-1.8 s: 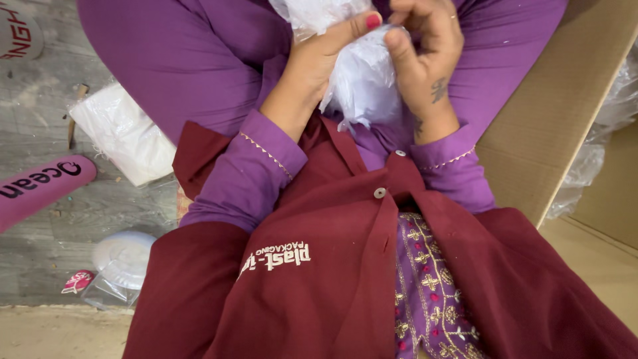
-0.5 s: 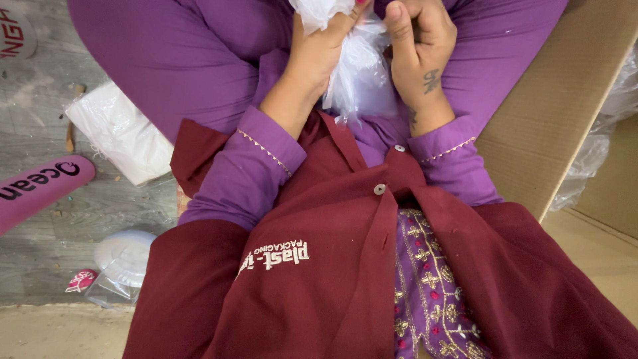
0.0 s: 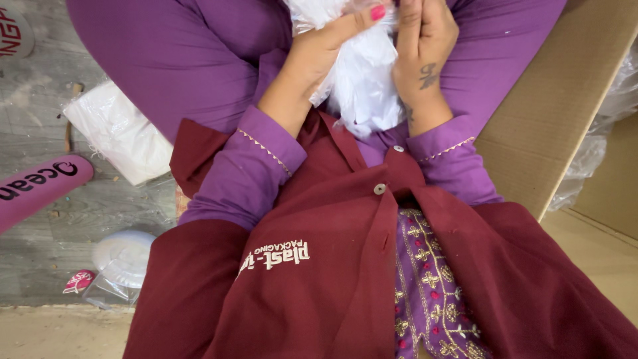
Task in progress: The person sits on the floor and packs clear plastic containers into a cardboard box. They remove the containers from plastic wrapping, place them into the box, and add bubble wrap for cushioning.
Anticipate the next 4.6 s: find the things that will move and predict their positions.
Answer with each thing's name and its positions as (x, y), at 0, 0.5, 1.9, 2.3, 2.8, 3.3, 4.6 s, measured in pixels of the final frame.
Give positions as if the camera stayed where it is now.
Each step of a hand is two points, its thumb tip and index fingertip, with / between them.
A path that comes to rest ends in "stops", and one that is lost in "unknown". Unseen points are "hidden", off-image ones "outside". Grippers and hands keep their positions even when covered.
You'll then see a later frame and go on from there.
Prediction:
bunch of thin clear plastic bags: (357, 60) (350, 56) (351, 50) (345, 44) (330, 32) (340, 40) (347, 49)
left hand: (374, 16)/(384, 3) (347, 12)/outside (364, 4)/outside (358, 1)/outside outside (358, 2)/outside (362, 12)/(363, 10)
right hand: outside/(407, 14) (373, 8)/(383, 15) outside (377, 1)/(379, 2) (381, 4)/(384, 6) (377, 5)/(381, 16) (383, 12)/(389, 16)

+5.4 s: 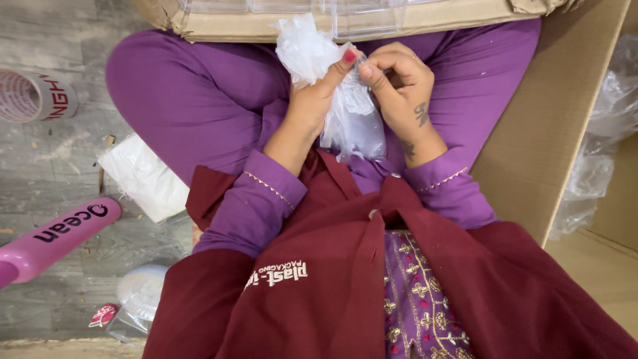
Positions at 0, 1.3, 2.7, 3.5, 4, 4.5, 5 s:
bunch of thin clear plastic bags: (339, 92) (346, 34) (347, 68) (333, 71) (335, 70) (332, 93) (312, 63)
thin clear plastic bag: hidden hidden hidden hidden hidden (368, 59) (349, 7)
left hand: (349, 58)/(344, 48) outside (367, 45)/(360, 14) (342, 47)/(349, 31) (349, 42)/(341, 34) (316, 44)/(330, 29) (317, 5)/outside
right hand: (362, 67)/(367, 68) outside (527, 33)/(578, 1) (365, 50)/(369, 31) (367, 43)/(365, 43) (441, 5)/(422, 44) outside

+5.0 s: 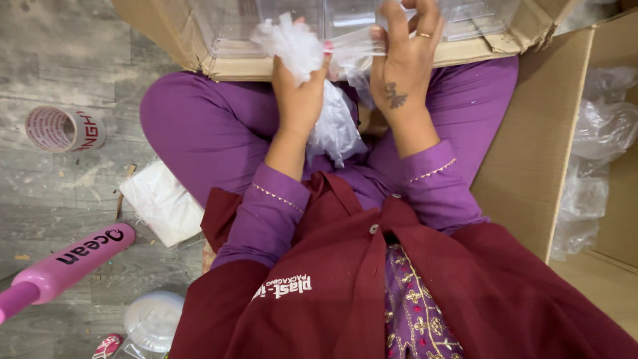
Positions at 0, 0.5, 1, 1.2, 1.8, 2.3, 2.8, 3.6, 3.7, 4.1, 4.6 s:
bunch of thin clear plastic bags: (321, 100) (333, 97) (333, 96) (343, 104) (350, 122) (335, 145) (336, 143) (339, 150) (339, 151) (348, 153) (369, 157)
clear plastic container: (351, 16) (349, 15) (359, 22) (387, 71) (381, 102) (362, 114) (358, 112) (351, 114) (351, 115) (434, 115) (466, 146)
thin clear plastic bag: (354, 55) (353, 58) (362, 83) hidden hidden hidden hidden hidden hidden (398, 175) (414, 190)
left hand: (326, 52)/(301, 24) (327, 70)/(318, 39) (325, 62)/(319, 29) (350, 82)/(354, 46) (353, 93)/(366, 74) (349, 121)/(354, 95) (343, 127)/(346, 84) (361, 139)/(348, 84) (360, 142)/(349, 86) (363, 151)/(361, 94) (385, 150)/(400, 117)
right hand: (376, 26)/(382, 11) (381, 39)/outside (347, 58)/(377, 16) (367, 89)/(413, 28) (374, 124)/(385, 74) (377, 112)/(365, 106) (380, 107)/(382, 85) (358, 162)/(367, 92) (359, 163)/(366, 93) (409, 148)/(485, 87) (440, 169)/(489, 118)

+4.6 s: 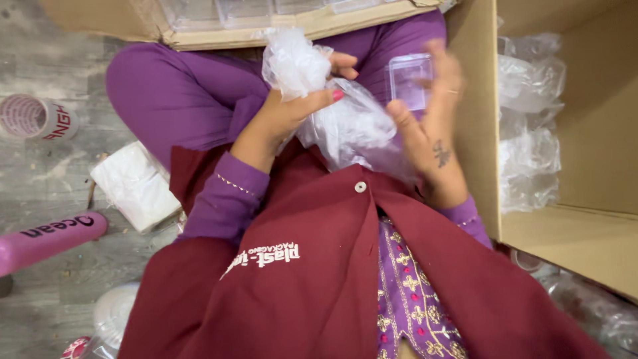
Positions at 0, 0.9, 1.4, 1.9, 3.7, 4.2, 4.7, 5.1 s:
bunch of thin clear plastic bags: (324, 105) (363, 95) (362, 102) (357, 101) (283, 67) (290, 87) (293, 88) (296, 90)
clear plastic container: (411, 82) (414, 82) (404, 78) (394, 98) hidden hidden hidden hidden
thin clear plastic bag: (371, 135) (426, 62) (419, 99) (387, 129) hidden hidden hidden hidden
left hand: (338, 95)/(347, 62) (382, 51)/(370, 61) (383, 59)/(384, 54) (373, 58)/(364, 55) (283, 33)/(279, 15) (285, 73)/(284, 48) (302, 59)/(295, 48) (300, 63)/(298, 51)
right hand: (390, 106)/(428, 54) (434, 53)/(439, 28) (435, 84)/(433, 71) (416, 104)/(406, 80) unknown

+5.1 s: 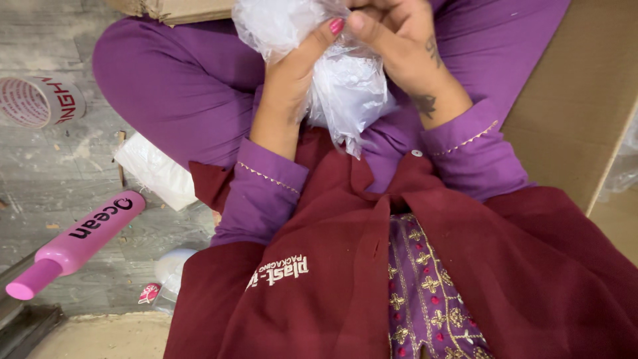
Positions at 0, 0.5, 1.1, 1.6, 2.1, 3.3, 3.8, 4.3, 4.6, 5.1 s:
bunch of thin clear plastic bags: (329, 65) (325, 62) (331, 65) (330, 65) (335, 63) (325, 48) (324, 49) (325, 34) (329, 36) (335, 61)
thin clear plastic bag: hidden (349, 20) hidden hidden hidden outside (393, 10) (357, 0) (368, 15) (375, 87)
left hand: (335, 28)/(332, 5) (318, 5)/outside (337, 16)/(331, 8) (339, 22)/(331, 10) (342, 17)/(332, 1) outside/(287, 2) outside outside outside outside
right hand: (356, 25)/(352, 11) (374, 28)/(383, 5) (349, 18)/(353, 29) (343, 36)/(343, 22) (359, 7)/(364, 13) unknown

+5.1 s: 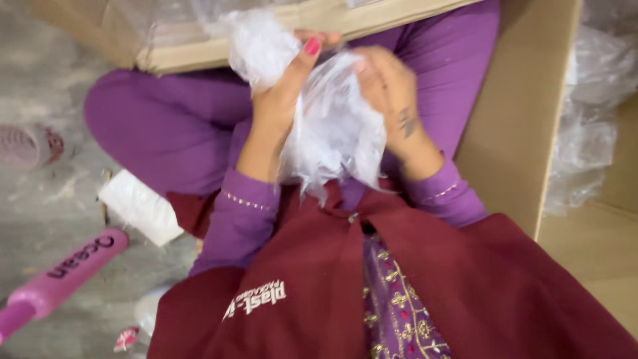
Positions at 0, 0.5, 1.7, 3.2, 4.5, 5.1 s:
bunch of thin clear plastic bags: (304, 100) (293, 86) (344, 112) (291, 122) (251, 107) outside
clear plastic container: (341, 125) (296, 202) hidden hidden hidden hidden
thin clear plastic bag: (341, 120) (303, 187) hidden hidden hidden hidden
left hand: (310, 46)/(312, 37) (305, 35)/(299, 18) (367, 80)/(362, 46) (307, 80)/(308, 66) (213, 42)/(244, 60) outside
right hand: (361, 66)/(352, 56) (338, 192)/(337, 154) (381, 83)/(388, 60) unknown

